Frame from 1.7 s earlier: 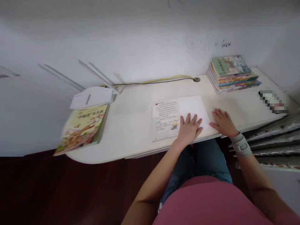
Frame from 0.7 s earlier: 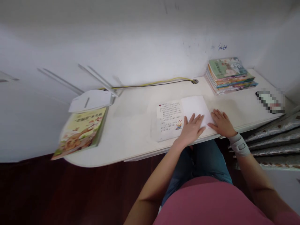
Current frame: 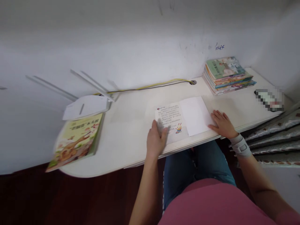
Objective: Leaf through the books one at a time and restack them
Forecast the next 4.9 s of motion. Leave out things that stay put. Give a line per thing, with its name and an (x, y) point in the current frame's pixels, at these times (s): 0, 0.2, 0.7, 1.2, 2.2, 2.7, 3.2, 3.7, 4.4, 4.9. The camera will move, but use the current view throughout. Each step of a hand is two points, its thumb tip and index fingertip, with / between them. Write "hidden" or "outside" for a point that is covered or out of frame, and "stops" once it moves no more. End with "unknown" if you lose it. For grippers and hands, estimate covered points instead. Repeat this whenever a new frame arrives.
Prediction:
blue picture book: (183, 119) (183, 119) (184, 119) (184, 119) (185, 119) (186, 119) (187, 118) stops
left hand: (166, 129)/(155, 121) (167, 129)/(157, 120) (166, 130)/(158, 121) (164, 130)/(162, 124) (164, 131)/(163, 126) (165, 130)/(163, 124) (169, 132)/(165, 125) (169, 132)/(166, 125) stops
right hand: (209, 125)/(210, 115) (209, 124)/(211, 115) (209, 125)/(208, 117) (207, 126)/(208, 117) (206, 126)/(205, 118) stops

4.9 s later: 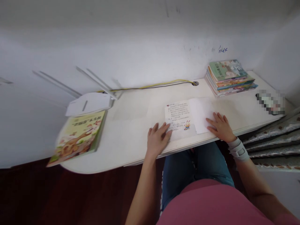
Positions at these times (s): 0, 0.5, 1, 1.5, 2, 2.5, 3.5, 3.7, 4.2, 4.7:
blue picture book: (191, 117) (192, 117) (192, 118) (191, 118) (186, 119) (203, 112) (205, 112) (204, 111) (201, 114) (198, 113)
clear plastic book cover: (218, 109) (218, 108) (217, 113) hidden hidden hidden (176, 122) (175, 121) (172, 119) (168, 118)
left hand: (170, 132)/(169, 125) (168, 131)/(167, 123) (162, 130)/(163, 121) (161, 131)/(163, 122) (161, 130)/(162, 121) (162, 130)/(162, 122) (195, 126)/(192, 118) (192, 126)/(188, 116) (175, 125)/(171, 118) (175, 126)/(170, 117)
right hand: (208, 127)/(207, 119) (209, 127)/(207, 119) (174, 143)/(171, 133) (169, 141)/(164, 135) (200, 123)/(194, 117) (221, 128)/(218, 122) (215, 123)/(212, 116) (217, 117)/(213, 109) (188, 117)/(181, 110) (180, 122)/(175, 117)

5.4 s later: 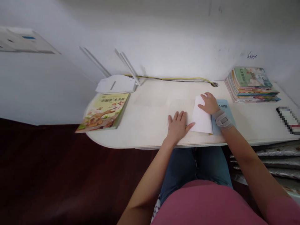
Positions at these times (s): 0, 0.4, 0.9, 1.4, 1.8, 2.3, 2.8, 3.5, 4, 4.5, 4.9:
right hand: (199, 105)/(200, 96) (198, 106)/(200, 101) (196, 108)/(198, 104) (195, 109)/(197, 105) (194, 108)/(194, 102) (195, 112)/(194, 107) (197, 108)/(193, 103) (199, 118)/(203, 105) (199, 121)/(199, 111) (195, 121)/(198, 107) (191, 123)/(194, 110)

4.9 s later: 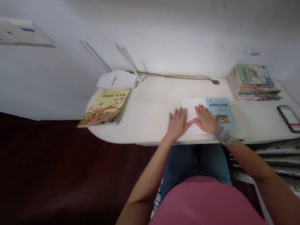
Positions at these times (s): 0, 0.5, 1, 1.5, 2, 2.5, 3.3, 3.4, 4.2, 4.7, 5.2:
blue picture book: (209, 115) (209, 116) (211, 117) (215, 115) (210, 115) (207, 112) (203, 111) stops
clear plastic book cover: (184, 112) (185, 115) (188, 121) (212, 111) (211, 110) (207, 107) (203, 108) stops
left hand: (192, 120)/(185, 109) (172, 118)/(170, 118) (173, 115)/(177, 118) (197, 111)/(187, 98) (200, 101)/(196, 102) (191, 96)/(190, 96) (208, 111)/(202, 101) (206, 113)/(203, 102) (192, 106)/(183, 99) (186, 99)/(185, 94) (192, 98)/(189, 97)
right hand: (191, 120)/(195, 107) (189, 124)/(194, 112) (200, 136)/(196, 123) (227, 120)/(226, 115) (230, 104)/(228, 107) (221, 100)/(219, 98) (209, 98)/(208, 93) (198, 104)/(198, 98) (209, 107)/(208, 102) (211, 103)/(210, 103) (217, 100)/(215, 98)

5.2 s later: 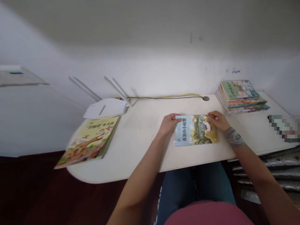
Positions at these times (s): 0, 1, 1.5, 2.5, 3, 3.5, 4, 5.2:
blue picture book: (195, 129) (196, 130) (196, 131) (198, 134) (202, 135) (245, 92) (246, 87) (243, 90)
clear plastic book cover: (195, 129) (197, 132) (197, 131) (197, 130) (197, 130) (229, 91) (237, 88) hidden
left hand: (183, 120)/(181, 118) (181, 120)/(177, 126) (182, 121)/(187, 120) (188, 116)/(184, 119) (180, 134)/(177, 134) (211, 97)/(210, 96) (226, 90)/(224, 88) (151, 121)/(150, 123)
right hand: (209, 117)/(207, 115) (212, 117)/(210, 119) (212, 114)/(209, 111) (202, 125)/(204, 116) (206, 121)/(207, 114) (212, 120)/(211, 117) (211, 119)/(210, 118) (215, 120)/(212, 117)

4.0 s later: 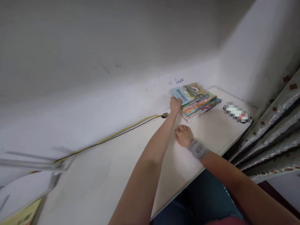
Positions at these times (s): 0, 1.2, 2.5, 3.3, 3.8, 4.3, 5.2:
yellow picture book: (22, 216) (22, 216) (22, 216) (22, 216) (10, 219) outside (164, 152)
clear plastic book cover: (89, 181) (86, 181) (156, 164) (145, 172) (145, 172) (145, 172) hidden
left hand: (180, 100)/(178, 98) (99, 177)/(101, 179) (166, 183)/(159, 169) (65, 223)/(39, 223) unknown
right hand: (177, 135)/(176, 134) (181, 134)/(179, 130) (178, 172)/(174, 159) (183, 162)/(179, 151) (186, 163)/(183, 153) stops

